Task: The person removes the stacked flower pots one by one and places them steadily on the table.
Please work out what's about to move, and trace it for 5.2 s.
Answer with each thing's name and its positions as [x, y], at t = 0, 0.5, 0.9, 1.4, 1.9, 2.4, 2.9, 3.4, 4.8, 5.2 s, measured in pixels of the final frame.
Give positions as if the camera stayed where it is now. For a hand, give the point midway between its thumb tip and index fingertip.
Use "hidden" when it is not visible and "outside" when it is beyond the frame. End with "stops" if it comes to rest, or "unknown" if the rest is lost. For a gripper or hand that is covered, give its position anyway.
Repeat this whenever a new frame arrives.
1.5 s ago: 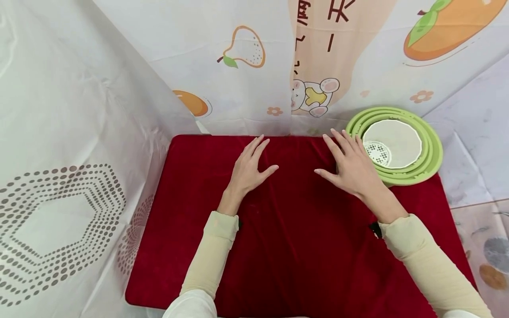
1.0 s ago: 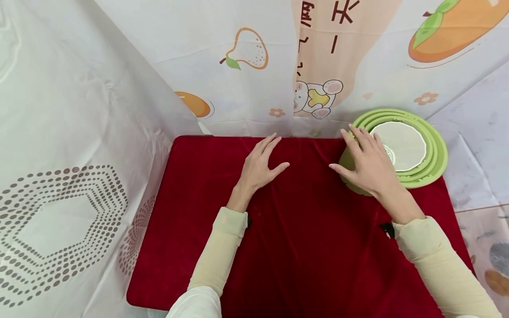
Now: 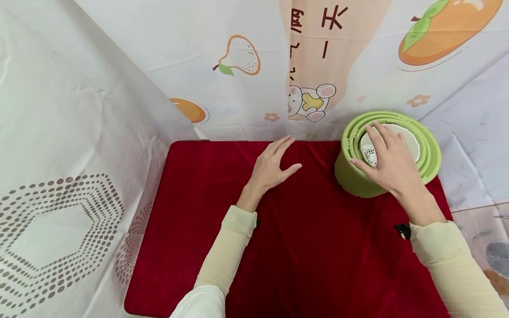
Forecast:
left hand: [296, 152] [307, 150] [315, 147] [329, 142] [342, 141] [348, 140] [357, 139] unknown
right hand: [361, 144] [376, 141] [389, 138] [406, 138] [422, 139] [428, 140] [427, 142] [429, 142] [440, 144] [440, 144]

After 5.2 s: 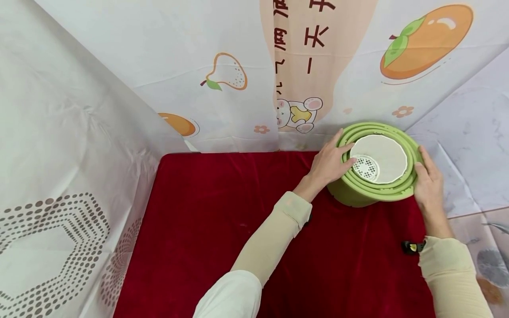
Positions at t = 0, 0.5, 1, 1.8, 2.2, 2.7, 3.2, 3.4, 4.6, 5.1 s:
left hand: [356, 150] [357, 150] [358, 149] [357, 145] [356, 144] [357, 143] [359, 141] stops

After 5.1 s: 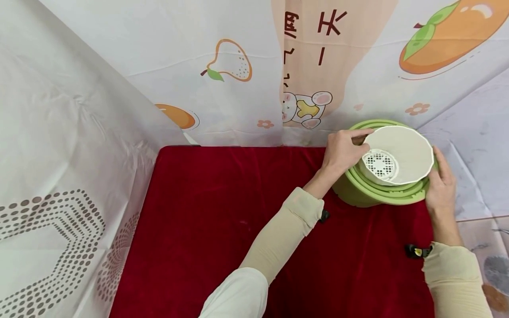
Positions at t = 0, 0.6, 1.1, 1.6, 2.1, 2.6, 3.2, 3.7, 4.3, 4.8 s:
small white flower pot: [396, 156] [399, 154] [399, 152] [396, 150] [390, 148] [376, 147] [361, 142] [343, 143] [326, 142] [308, 144]
left hand: [371, 137] [373, 132] [369, 131] [364, 129] [359, 125] [345, 124] [330, 120] [314, 121] [297, 121] [283, 125]

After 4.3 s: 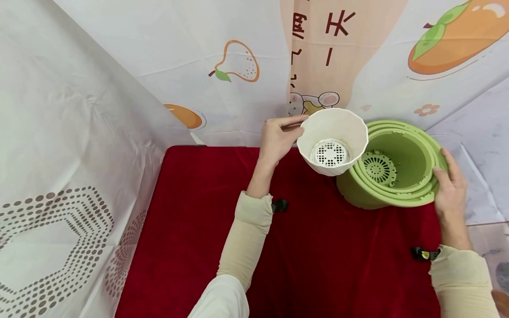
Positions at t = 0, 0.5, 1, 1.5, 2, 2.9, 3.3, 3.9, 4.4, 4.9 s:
small white flower pot: [332, 142] [315, 144] [298, 147] [285, 147] [272, 148] [252, 151] [243, 154] [228, 156] [219, 156] [212, 156]
left hand: [304, 122] [289, 125] [273, 131] [261, 133] [248, 136] [228, 142] [219, 145] [204, 150] [195, 152] [188, 153]

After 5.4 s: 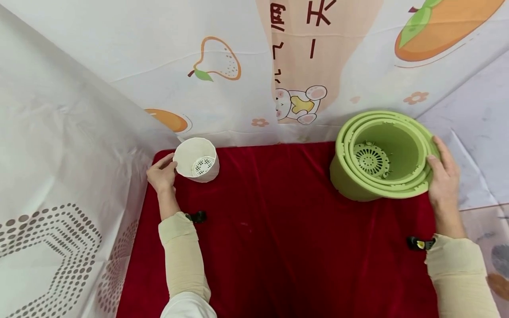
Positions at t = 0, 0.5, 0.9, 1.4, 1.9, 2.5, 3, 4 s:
left hand: [171, 158] [170, 157] [169, 157] [162, 154] [164, 150] [177, 138] [191, 137] [233, 141]

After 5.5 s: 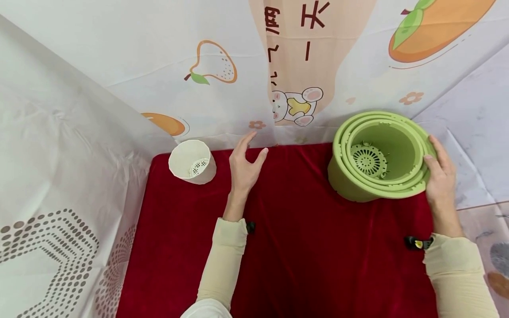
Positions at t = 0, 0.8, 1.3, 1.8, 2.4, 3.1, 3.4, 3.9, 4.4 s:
left hand: [260, 139] [283, 141] [299, 139] [312, 140] [329, 140] [349, 140] [354, 139] [358, 137] [362, 136]

